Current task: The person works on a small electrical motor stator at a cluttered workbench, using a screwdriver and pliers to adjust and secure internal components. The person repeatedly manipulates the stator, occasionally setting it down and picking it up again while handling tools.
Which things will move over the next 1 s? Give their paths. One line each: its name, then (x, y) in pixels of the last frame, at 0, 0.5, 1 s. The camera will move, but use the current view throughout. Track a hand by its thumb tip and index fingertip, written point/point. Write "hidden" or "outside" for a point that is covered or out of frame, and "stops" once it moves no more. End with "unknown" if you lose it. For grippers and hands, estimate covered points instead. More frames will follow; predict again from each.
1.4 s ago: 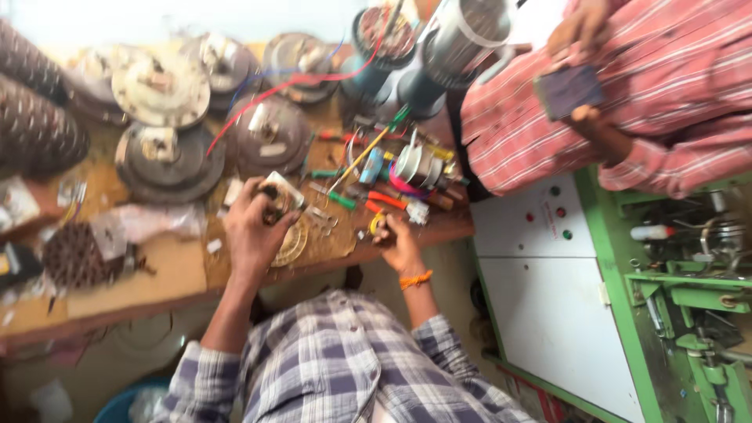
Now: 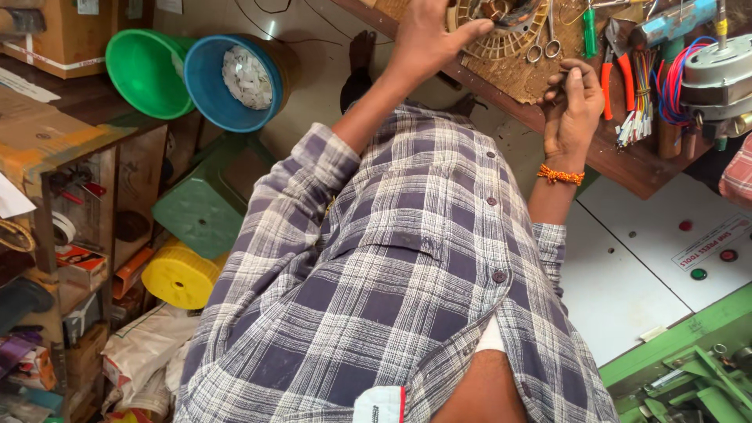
left hand: (489, 17)/outside outside (458, 9)/(463, 15)

